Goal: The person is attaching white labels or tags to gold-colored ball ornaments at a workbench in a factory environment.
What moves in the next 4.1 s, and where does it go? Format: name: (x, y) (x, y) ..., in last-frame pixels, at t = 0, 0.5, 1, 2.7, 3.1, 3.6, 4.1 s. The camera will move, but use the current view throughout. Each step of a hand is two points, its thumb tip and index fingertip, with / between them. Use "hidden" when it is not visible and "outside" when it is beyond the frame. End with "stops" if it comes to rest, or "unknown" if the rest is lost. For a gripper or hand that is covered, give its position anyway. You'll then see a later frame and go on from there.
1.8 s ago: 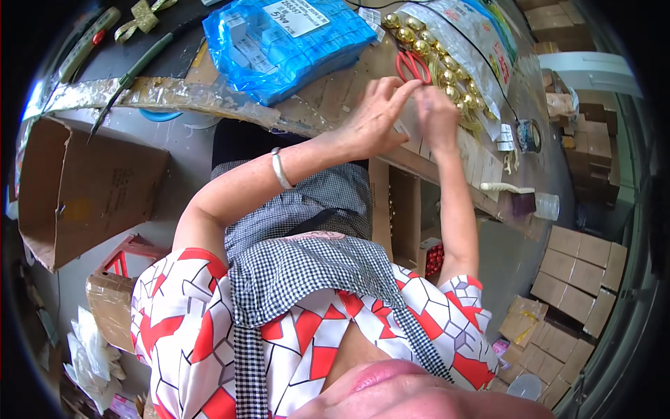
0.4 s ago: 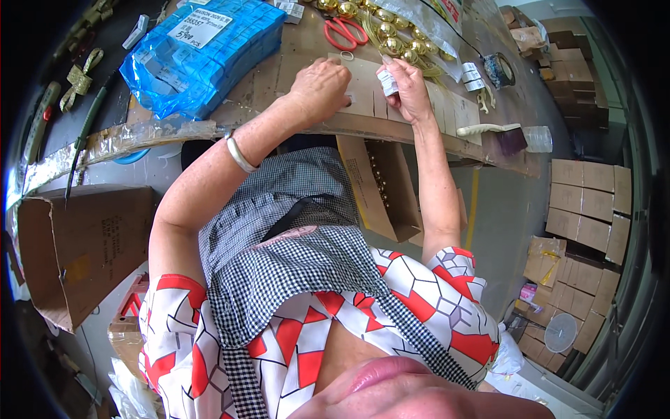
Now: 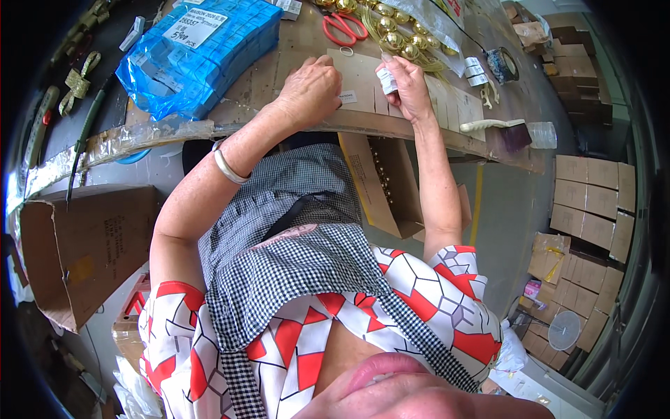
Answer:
thick stack of white labels: (387, 79) (387, 82) (388, 81) (397, 77) (361, 82) (356, 78) (345, 81)
small white label: (348, 96) (347, 113) (348, 111) (340, 100) (349, 61) hidden hidden
left hand: (333, 98)/(329, 90) (328, 138)/(338, 106) (332, 134)/(337, 117) (326, 95)/(325, 86) (341, 63)/(339, 59) (345, 86)/(355, 59) (338, 95)/(340, 68)

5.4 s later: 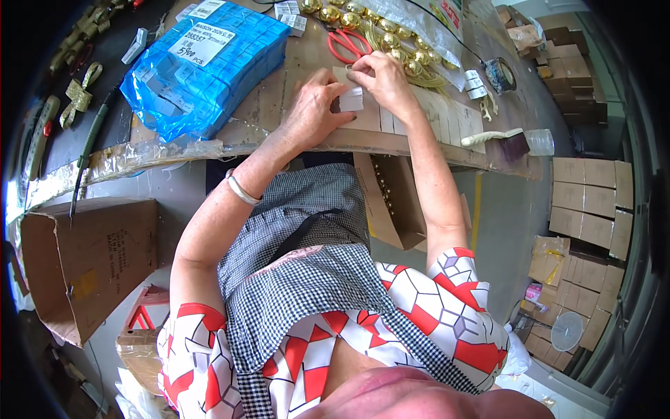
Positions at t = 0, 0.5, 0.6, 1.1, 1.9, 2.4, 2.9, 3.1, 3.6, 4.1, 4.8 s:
thick stack of white labels: (351, 100) (348, 82) (345, 79) (349, 80) (368, 94) (354, 86) (339, 63) (341, 60) (342, 79) (358, 82) (349, 96)
left hand: (351, 113)/(346, 90) (352, 100)/(348, 79) (351, 96)/(348, 75) (349, 93)/(357, 76) (349, 106)/(366, 96) (361, 96)/(358, 83) (335, 70)/(344, 64) (337, 70)/(343, 62) (330, 77)/(342, 81) (336, 74)/(351, 87) (337, 85)/(349, 94)
right hand: (354, 73)/(358, 70) (363, 77)/(366, 72) (363, 76)/(366, 71) (363, 69)/(358, 64) (393, 86)/(386, 90) (410, 95)/(372, 83) (362, 94)/(353, 75) (336, 94)/(360, 47) (327, 92)/(345, 58) (333, 95)/(347, 63) (331, 110)/(341, 74)

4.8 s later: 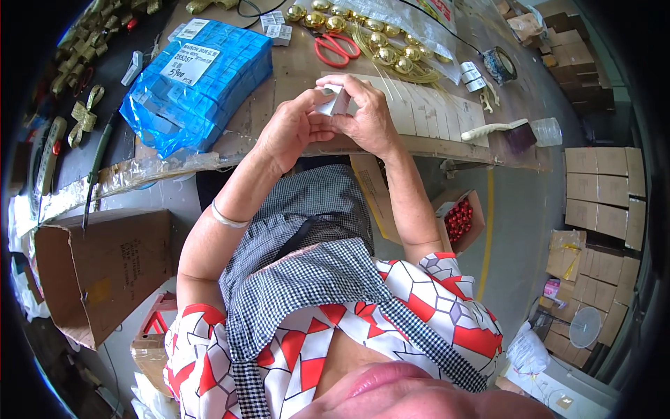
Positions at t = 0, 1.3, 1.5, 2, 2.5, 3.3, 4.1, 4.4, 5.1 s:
thick stack of white labels: (334, 101) (336, 114) (346, 97) (340, 98) (340, 99) hidden (350, 96) stops
thin bundle of white labels: (132, 68) (132, 68) (132, 68) (132, 68) (135, 43) (183, 15) (200, 1) (201, 4) (205, 5)
left hand: (320, 91)/(335, 99) (331, 107)/(344, 119) (319, 116)/(340, 133) (126, 67)/(122, 66) (145, 48)/(143, 47) (195, 6)/(203, 3) (194, 13)/(198, 3) stops
right hand: (318, 116)/(323, 81) (316, 128)/(326, 98) (328, 105)/(339, 83) (328, 108)/(339, 78) (329, 105)/(341, 72) (196, 20)/(202, 13) (210, 6)/(211, 3) outside/(209, 8) (211, 9)/(211, 14)

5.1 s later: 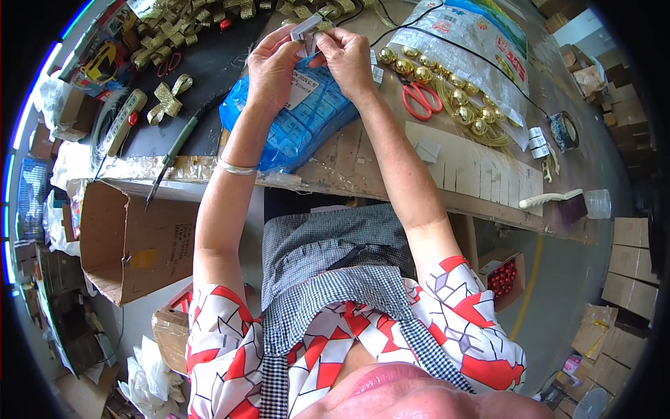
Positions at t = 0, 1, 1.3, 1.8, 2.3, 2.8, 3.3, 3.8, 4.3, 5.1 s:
thick stack of white labels: (427, 152) (427, 152) (427, 152) (427, 152) (427, 152) (427, 152) (423, 148) (417, 157) (413, 158) (415, 163)
thin bundle of white labels: (306, 30) (295, 32) (235, 38) (238, 62) (235, 68) stops
white barcode label: hidden (316, 38) (322, 29) (351, 27) (448, 108) (447, 134) (447, 140) (438, 150) (435, 144) (433, 140)
left hand: (297, 41)/(296, 26) (277, 39)/(291, 24) (227, 35)/(243, 29) (230, 59)/(218, 46) (406, 128)/(411, 120) (415, 147)/(418, 140) (420, 156)/(422, 128) (402, 164)/(416, 140) (404, 162)/(416, 138) (416, 177)/(424, 131)
right hand: (312, 36)/(310, 41) (322, 38)/(320, 35) (331, 31)/(330, 32) (361, 29)/(355, 29) (461, 117)/(455, 116) (458, 142)/(454, 141) (454, 151)/(456, 135) (447, 157)/(447, 144) (443, 154)/(438, 144) (430, 159)/(436, 140)

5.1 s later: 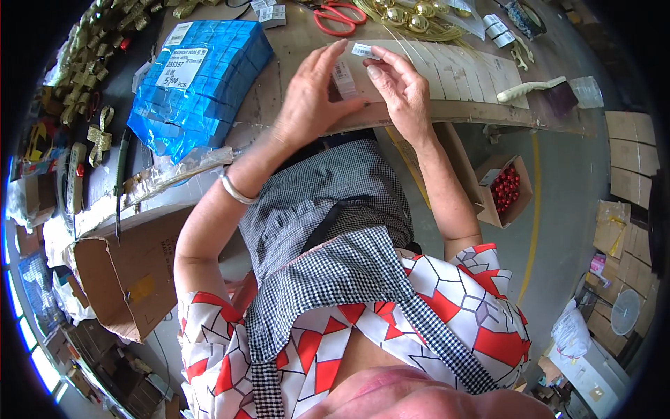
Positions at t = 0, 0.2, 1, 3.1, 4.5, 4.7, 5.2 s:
thick stack of white labels: (343, 80) (338, 62) outside (313, 26) (316, 0) (316, 1) (302, 31)
left hand: (361, 98)/(348, 44) (367, 91)/(355, 47) outside outside (286, 0)/outside outside outside/(313, 5)
right hand: (368, 72)/(370, 50) (376, 59)/(375, 43) (298, 14)/outside (321, 43)/(311, 14) (308, 21)/outside (307, 23)/outside (298, 55)/(293, 24)

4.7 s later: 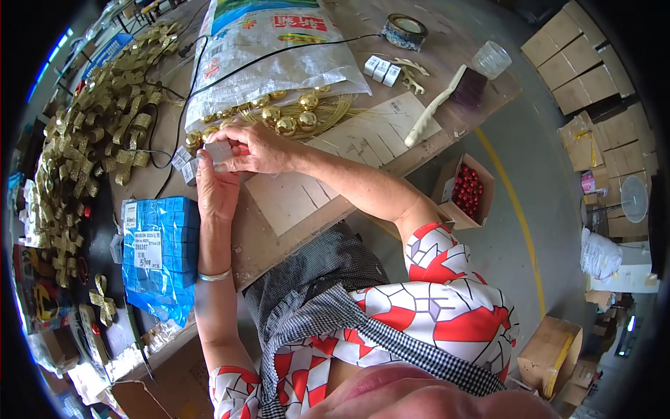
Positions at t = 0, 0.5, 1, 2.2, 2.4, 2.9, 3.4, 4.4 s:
thick stack of white labels: (218, 152) (222, 181) (221, 180) hidden hidden (239, 189) (256, 203) (256, 203)
white barcode label: hidden hidden hidden hidden hidden (267, 154) (269, 169) (259, 179)
left hand: (197, 153)/(218, 134) (195, 152)/(220, 142) (200, 151)/(218, 142) (286, 166)/(258, 130) (288, 167)/(260, 126) (254, 188)/(239, 163) (251, 183)/(251, 177) (257, 190)/(251, 172)
right hand: (221, 172)/(213, 142) (228, 200)/(212, 175) (231, 192)/(212, 169) (287, 149)/(282, 144) (284, 153)/(284, 143) (264, 154)/(260, 154) (263, 172)/(262, 167) (261, 176)/(264, 172)

